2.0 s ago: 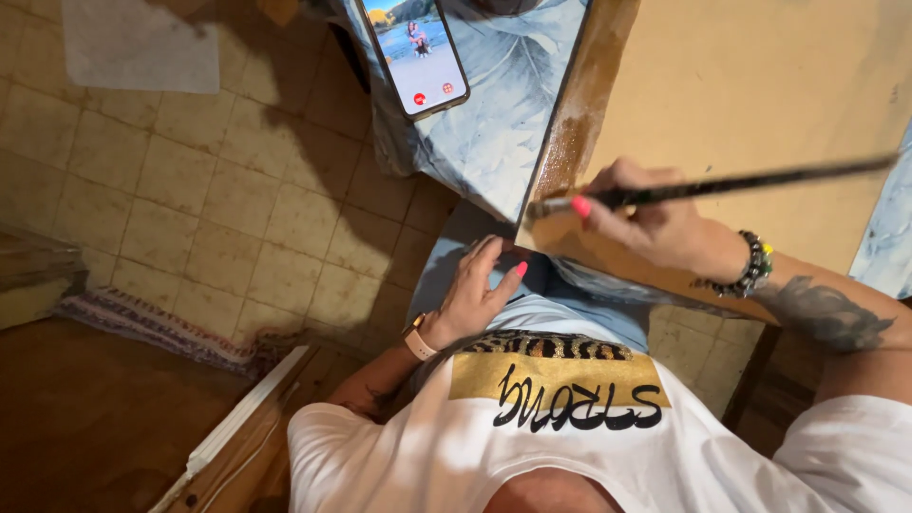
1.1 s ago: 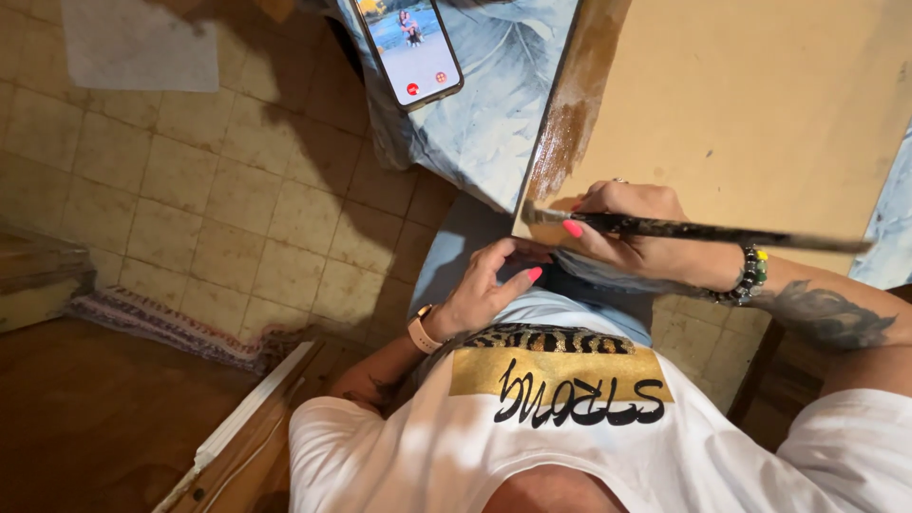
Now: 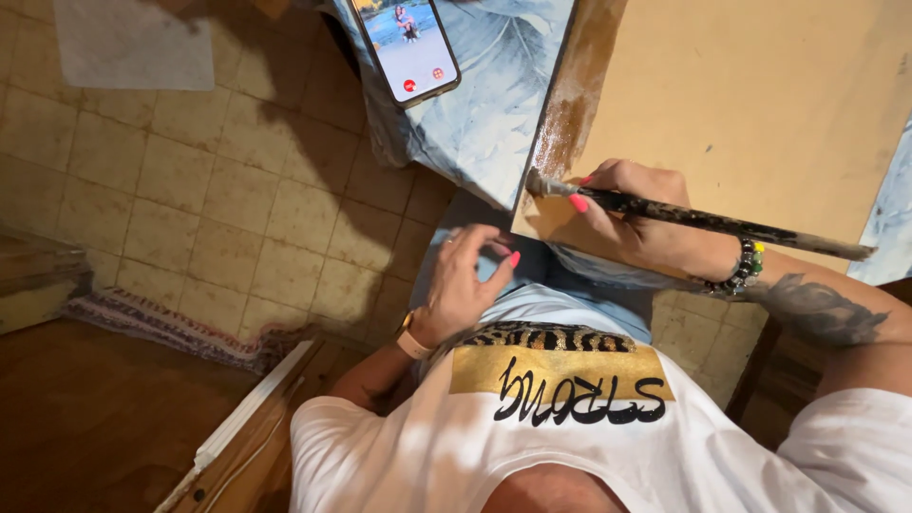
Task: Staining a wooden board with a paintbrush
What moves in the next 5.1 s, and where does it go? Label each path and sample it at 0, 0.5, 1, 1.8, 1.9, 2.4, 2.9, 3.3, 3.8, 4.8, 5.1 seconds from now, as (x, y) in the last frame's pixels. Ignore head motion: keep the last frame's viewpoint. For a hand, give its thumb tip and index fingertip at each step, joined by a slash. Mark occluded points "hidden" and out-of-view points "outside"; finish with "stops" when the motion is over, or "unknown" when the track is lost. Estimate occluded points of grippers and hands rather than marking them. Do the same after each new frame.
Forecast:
long black paintbrush: (698, 218) (714, 168) (717, 118) (635, 266) (633, 287) (633, 329) (676, 302) (630, 343) (625, 343) (647, 264) (628, 342)
left hand: (516, 264)/(506, 242) (546, 253)/(492, 163) (548, 254)/(501, 161) (546, 250)/(502, 161) (546, 250)/(502, 161) (540, 249)/(503, 162) (545, 252)/(501, 162) (535, 246)/(503, 162) (535, 247)/(504, 163) (541, 247)/(504, 166) (556, 268)/(501, 164)
right hand: (578, 197)/(587, 189) (586, 196)/(593, 185) (587, 149)/(589, 145) (583, 222)/(575, 193) (573, 235)/(569, 212) (563, 278)/(560, 255) (591, 239)/(594, 227) (566, 289)/(561, 266) (565, 284)/(561, 266) (587, 211)/(586, 192) (572, 279)/(561, 257)

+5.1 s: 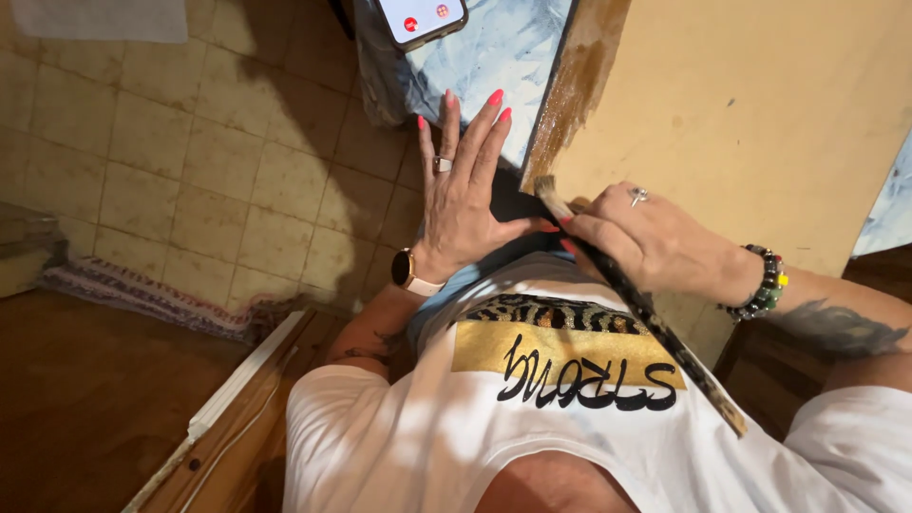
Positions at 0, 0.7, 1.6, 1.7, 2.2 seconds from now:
long black paintbrush: (640, 305) (709, 84) (780, 5) (759, 67) outside
right hand: (582, 239)/(571, 216) (622, 138)/(614, 135) (668, 3)/outside (658, 59)/(651, 52) outside

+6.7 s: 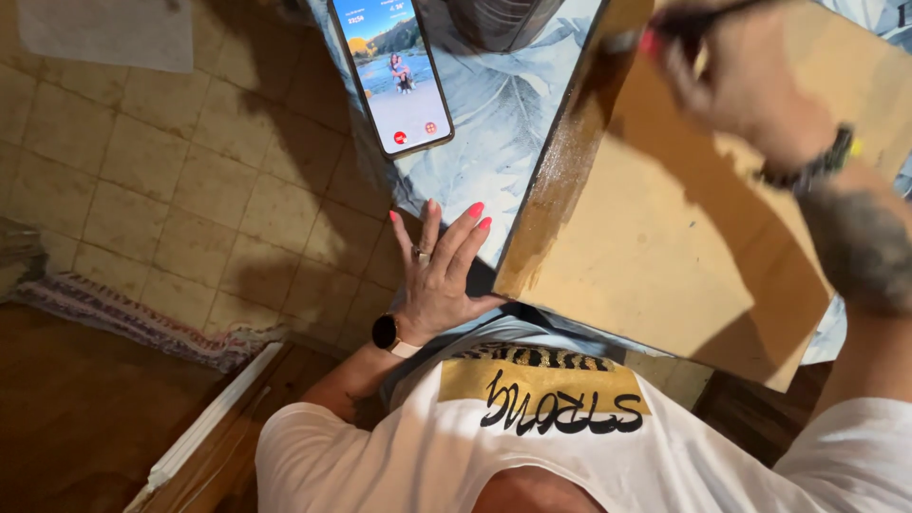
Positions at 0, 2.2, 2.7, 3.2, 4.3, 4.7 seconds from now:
left hand: (518, 299)/(486, 223) (517, 299)/(490, 229) (519, 306)/(491, 228) (525, 323)/(493, 228) stops

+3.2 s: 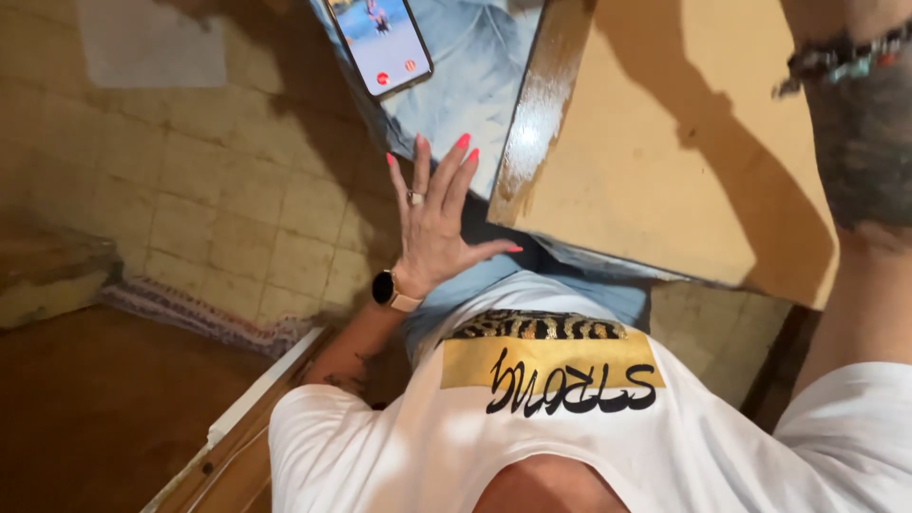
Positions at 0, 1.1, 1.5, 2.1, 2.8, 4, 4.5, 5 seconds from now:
long black paintbrush: hidden (668, 53) (651, 63) (633, 91) (694, 150) (611, 366) (649, 334) (605, 370)
left hand: (526, 252)/(479, 153) (524, 248)/(475, 159) (524, 249)/(475, 160) (524, 250)/(473, 162) (525, 249)/(478, 165) (525, 275)/(472, 163) stops
right hand: (699, 8)/(695, 20) (607, 103)/(609, 105) (600, 104)/(601, 104) (581, 147)/(583, 148) (613, 170)/(611, 148) (541, 293)/(564, 283) (560, 259)/(580, 270) (536, 293)/(558, 290)

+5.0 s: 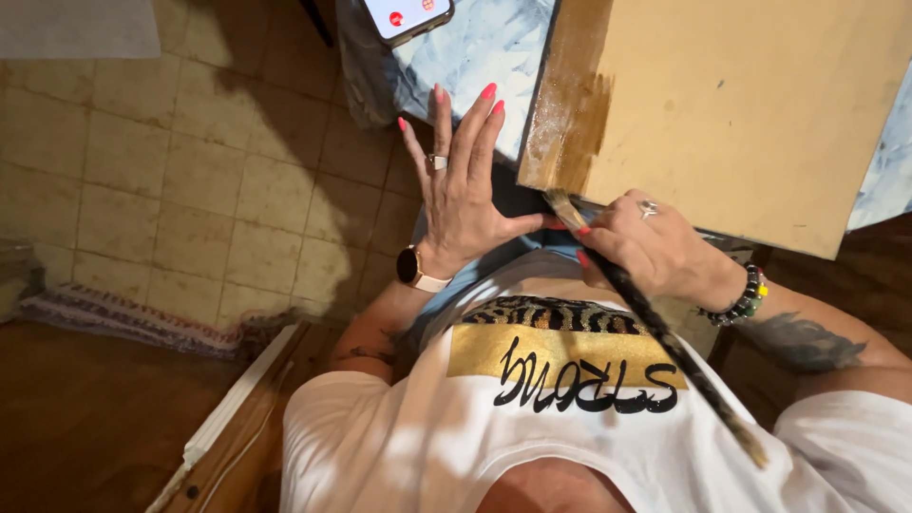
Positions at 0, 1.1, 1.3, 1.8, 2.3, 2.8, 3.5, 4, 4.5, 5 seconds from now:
long black paintbrush: (656, 325) (653, 325) (656, 270) (672, 293) (661, 326) (681, 324) (760, 173) (754, 36) (724, 28) (719, 160)
left hand: (566, 224)/(501, 104) (566, 220)/(500, 105) (564, 223)/(500, 107) (564, 220)/(500, 105) (563, 218)/(502, 106) (567, 220)/(502, 105) (566, 220)/(507, 104) (567, 247)/(505, 120) (555, 287)/(500, 222) (533, 285)/(488, 238)
right hand: (574, 250)/(594, 246) (571, 243)/(559, 201) (581, 195)/(595, 194) (588, 185)/(587, 185) (580, 240)/(594, 236) (604, 262)/(615, 249) (676, 179)/(671, 174) (674, 80)/(666, 93) (657, 92)/(649, 92) (630, 175)/(618, 169)

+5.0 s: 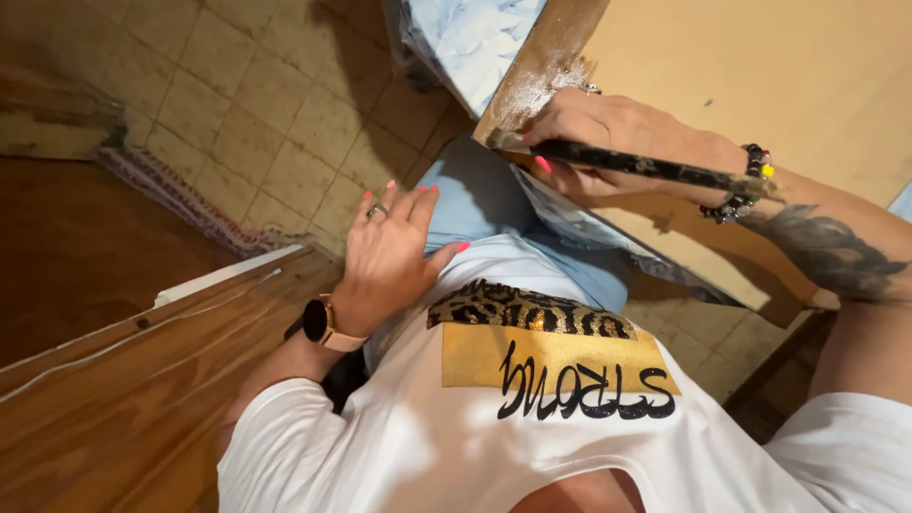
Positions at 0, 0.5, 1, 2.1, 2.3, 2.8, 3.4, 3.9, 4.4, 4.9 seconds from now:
long black paintbrush: (634, 164) (719, 97) (670, 45) (652, 243) (591, 310) (609, 285) (661, 205) (679, 46) (651, 16) outside
left hand: (463, 249)/(434, 192) (455, 256)/(427, 201) (455, 254)/(425, 200) (448, 266)/(429, 207) (449, 270)/(428, 208) (445, 270)/(423, 209) (440, 266)/(418, 206) (436, 264)/(408, 202) (427, 257)/(395, 196) (427, 259)/(395, 197)
right hand: (553, 157)/(537, 145) (600, 163)/(594, 155) (591, 105)/(590, 121) (567, 200)/(580, 199) (572, 241)/(558, 226) (566, 232)/(565, 213) (567, 173)/(583, 191) (572, 113)/(574, 123) (580, 63)/(581, 71) (562, 22)/(564, 43)

